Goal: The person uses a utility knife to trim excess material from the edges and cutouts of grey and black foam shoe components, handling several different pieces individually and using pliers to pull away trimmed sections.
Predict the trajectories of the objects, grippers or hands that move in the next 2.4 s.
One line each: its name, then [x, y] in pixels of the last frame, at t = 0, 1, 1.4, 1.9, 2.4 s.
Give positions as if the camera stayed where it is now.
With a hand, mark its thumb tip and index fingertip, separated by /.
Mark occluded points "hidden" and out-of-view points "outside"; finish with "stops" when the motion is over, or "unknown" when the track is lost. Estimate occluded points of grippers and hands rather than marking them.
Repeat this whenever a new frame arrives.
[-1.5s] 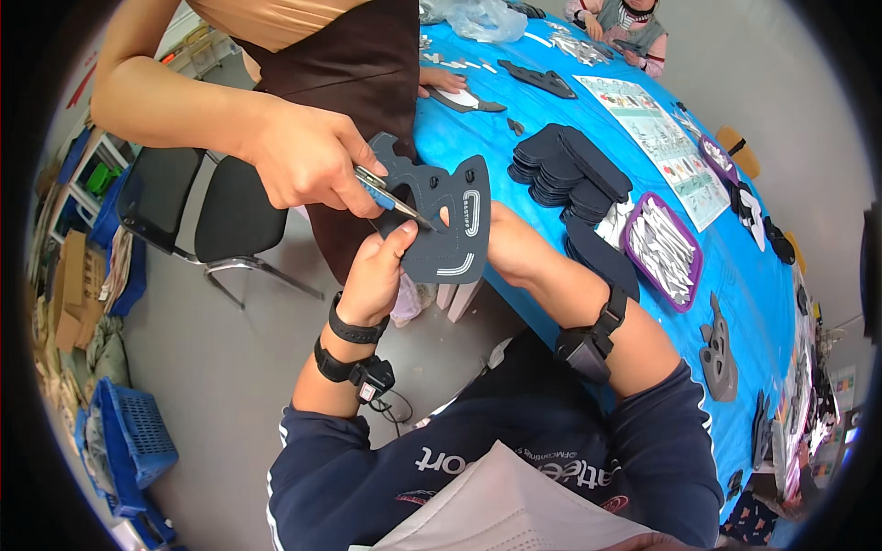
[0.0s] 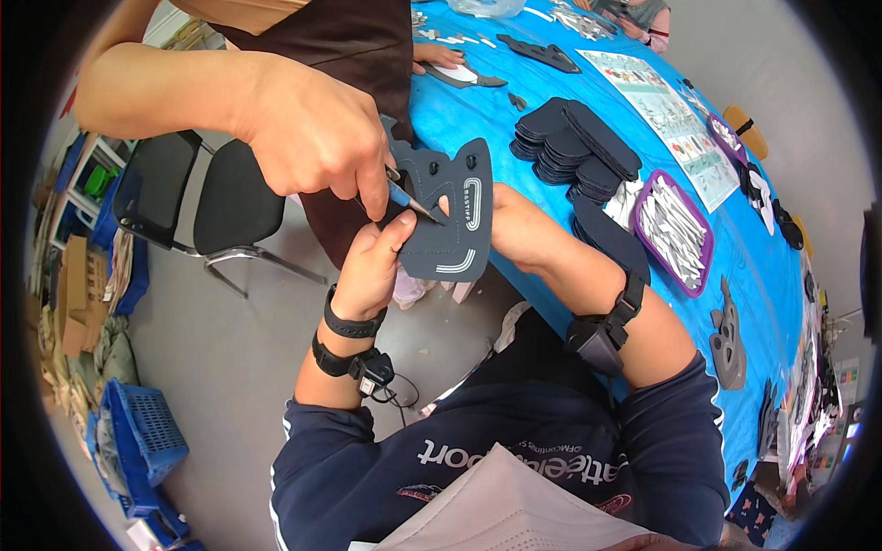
grey shoe upper piece with white markings: [444, 214] [445, 219] [444, 226] [445, 231] [448, 238]
left hand: [405, 215]/[427, 221] [405, 218]/[425, 229] [407, 225]/[423, 243] [408, 226]/[423, 246] [410, 234]/[413, 260]
right hand: [441, 209]/[429, 217] [440, 215]/[432, 223] [441, 224]/[432, 228] stops

